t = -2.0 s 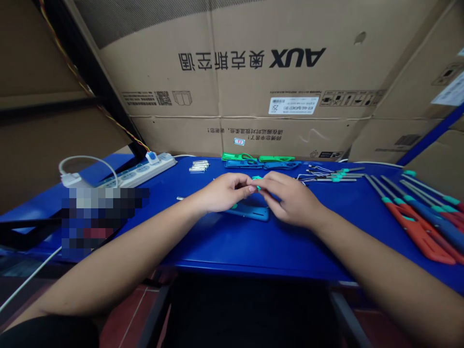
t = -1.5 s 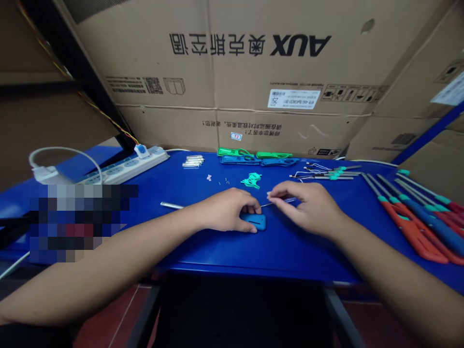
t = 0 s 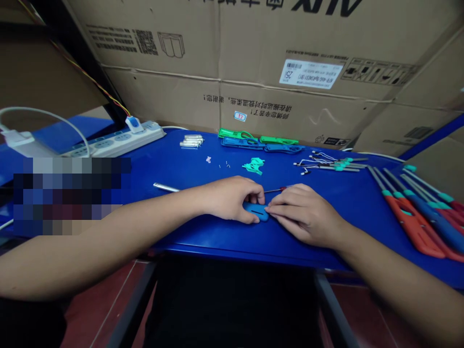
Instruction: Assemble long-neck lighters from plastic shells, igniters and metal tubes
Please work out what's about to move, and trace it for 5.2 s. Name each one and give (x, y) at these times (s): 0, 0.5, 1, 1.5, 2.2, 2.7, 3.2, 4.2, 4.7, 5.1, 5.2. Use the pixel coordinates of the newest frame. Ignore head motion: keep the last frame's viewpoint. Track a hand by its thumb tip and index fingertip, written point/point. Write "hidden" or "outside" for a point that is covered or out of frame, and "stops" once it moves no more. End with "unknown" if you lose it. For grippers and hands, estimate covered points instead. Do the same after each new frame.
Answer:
blue long-neck lighter: (254, 210) (256, 213) (256, 212) (256, 210) (257, 208) (257, 209) (257, 208) (257, 210) (262, 214) stops
small red-handled screwdriver: (278, 190) (278, 190) (278, 190) (288, 191) (292, 187) (286, 188) (285, 189) (283, 190) (289, 190) stops
left hand: (258, 223)/(263, 206) (261, 223)/(264, 212) (262, 223)/(266, 211) (263, 226)/(273, 206) (265, 226)/(271, 208) (264, 225)/(271, 208) (264, 226)/(271, 207) (264, 225)/(271, 208) (277, 214)/(275, 210) (276, 208)/(279, 211) (276, 208)/(279, 212)
right hand: (277, 215)/(265, 213) (276, 216)/(265, 214) (275, 218)/(265, 217) (291, 192)/(288, 189) (307, 182)/(292, 188) (306, 182)/(290, 190) (306, 184)/(289, 191) (302, 186)/(289, 194) (261, 176)/(306, 184) (280, 175)/(298, 181) (277, 173)/(302, 179)

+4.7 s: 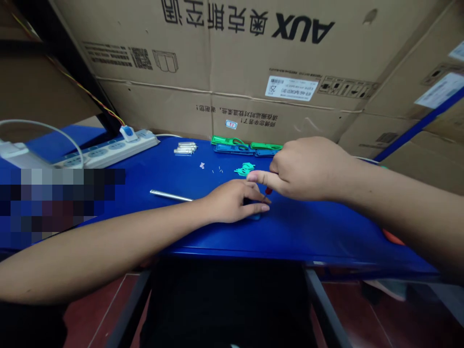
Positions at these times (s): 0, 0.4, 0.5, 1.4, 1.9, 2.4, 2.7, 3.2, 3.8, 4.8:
left hand: (266, 214)/(264, 211) (265, 209)/(268, 211) (265, 209)/(268, 212) (266, 207)/(270, 207) (262, 209)/(266, 213) (264, 213)/(265, 216) (263, 213)/(265, 217) (258, 226)/(267, 211) (261, 227)/(268, 207) (262, 226)/(268, 209)
right hand: (249, 180)/(288, 185) (265, 179)/(282, 183) (263, 177)/(285, 181) (263, 174)/(282, 178) (265, 177)/(282, 178) (268, 176)/(261, 182) (281, 187)/(265, 191) (260, 184)/(277, 188) (278, 184)/(277, 189) (278, 186)/(276, 190)

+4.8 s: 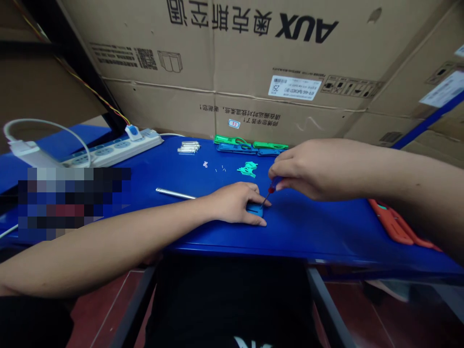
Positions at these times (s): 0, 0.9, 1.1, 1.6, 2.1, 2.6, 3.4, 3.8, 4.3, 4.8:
blue long-neck lighter: (253, 209) (250, 211) (227, 205) (243, 190) (264, 181) (264, 181) (357, 204) (382, 201) (378, 187) hidden
small red-handled screwdriver: (272, 189) (288, 177) (281, 186) (270, 189) stops
left hand: (266, 224)/(272, 208) (257, 230)/(266, 197) (221, 220)/(236, 188) (239, 196)/(247, 185) (262, 296)/(242, 258) (266, 284)/(246, 253) (265, 257)/(249, 242) (266, 255)/(252, 243) (260, 214)/(253, 210) (219, 151)/(221, 147)
right hand: (282, 184)/(280, 189) (287, 171)/(297, 179) (288, 184)/(289, 190) (247, 205)/(247, 187) (271, 210)/(267, 193) (275, 209)/(272, 191) (360, 219)/(364, 212) (389, 209)/(391, 204) (362, 185)/(362, 180) (320, 170)/(315, 168)

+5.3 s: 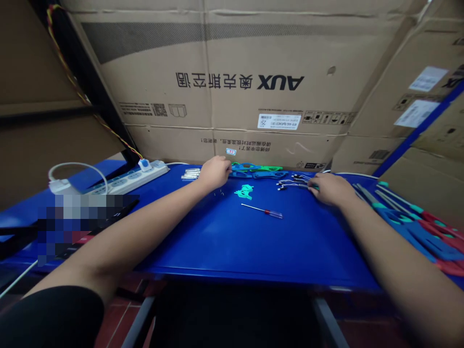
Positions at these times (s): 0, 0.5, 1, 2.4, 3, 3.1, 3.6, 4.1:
blue plastic lighter shell half: (238, 173) (252, 237) (250, 235) (253, 229) (233, 231) (234, 231) (233, 230) (229, 233)
metal tube with wired igniter: (309, 185) (286, 196) (277, 205) (279, 240) (248, 229) (247, 229) stops
left hand: (229, 171)/(229, 173) (233, 237)/(235, 234) (230, 219)/(251, 215) (243, 227)/(244, 228) (226, 238)/(234, 222) (225, 238)/(234, 224) (229, 236)/(236, 229) (238, 226)/(242, 225)
right hand: (310, 187)/(309, 188) (288, 200)/(287, 199) (281, 211)/(271, 205) (277, 248)/(277, 234) (248, 225)/(241, 225) (246, 226)/(239, 226) (244, 226)/(236, 227) (250, 231)/(238, 230)

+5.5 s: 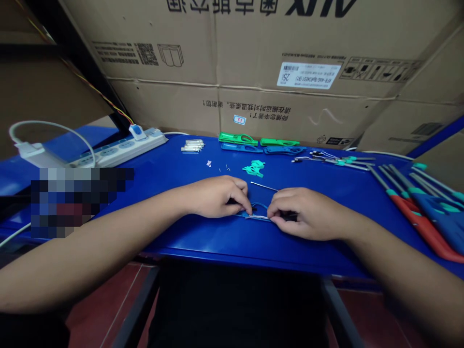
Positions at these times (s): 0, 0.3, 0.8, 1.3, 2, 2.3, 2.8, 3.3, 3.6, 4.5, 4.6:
metal tube with wired igniter: (266, 218) (267, 218) (267, 218) (275, 218) (274, 213) (275, 217) (280, 217) (288, 213) (290, 211) (290, 214) (287, 214)
right hand: (278, 220)/(272, 224) (277, 218)/(268, 222) (273, 217)/(268, 221) (281, 223)/(277, 219) (276, 215)/(271, 216) (280, 221)/(267, 218) (287, 218)/(274, 218) (283, 216)/(273, 215) (282, 216)/(276, 214) (287, 221)/(279, 214) (288, 218)/(279, 216)

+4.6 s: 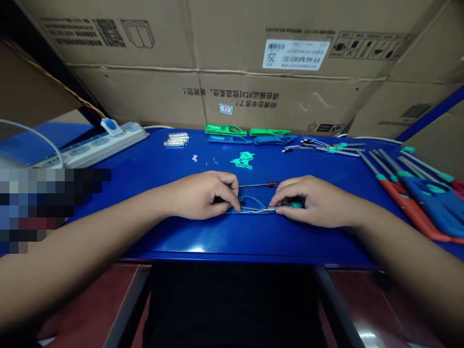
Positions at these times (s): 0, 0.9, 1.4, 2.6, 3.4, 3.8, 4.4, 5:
blue plastic lighter shell half: (249, 205) (258, 208) (260, 206) (251, 207) (247, 212) (247, 213) (248, 217) (245, 224)
metal tube with wired igniter: (277, 207) (273, 205) (271, 208) (261, 213) (264, 216) (255, 216) (268, 221) (251, 231)
left hand: (229, 206)/(243, 215) (252, 212)/(268, 208) (254, 214)/(261, 211) (243, 216)/(249, 213) (242, 206)/(245, 208) (239, 205)/(249, 212) (237, 226)/(242, 227) (235, 234)/(242, 235)
right hand: (278, 211)/(269, 209) (275, 203)/(265, 209) (277, 207)/(270, 209) (272, 213)/(260, 215) (272, 218)/(257, 219) (266, 220)/(255, 221) (265, 224)/(260, 229) (261, 232)/(252, 236)

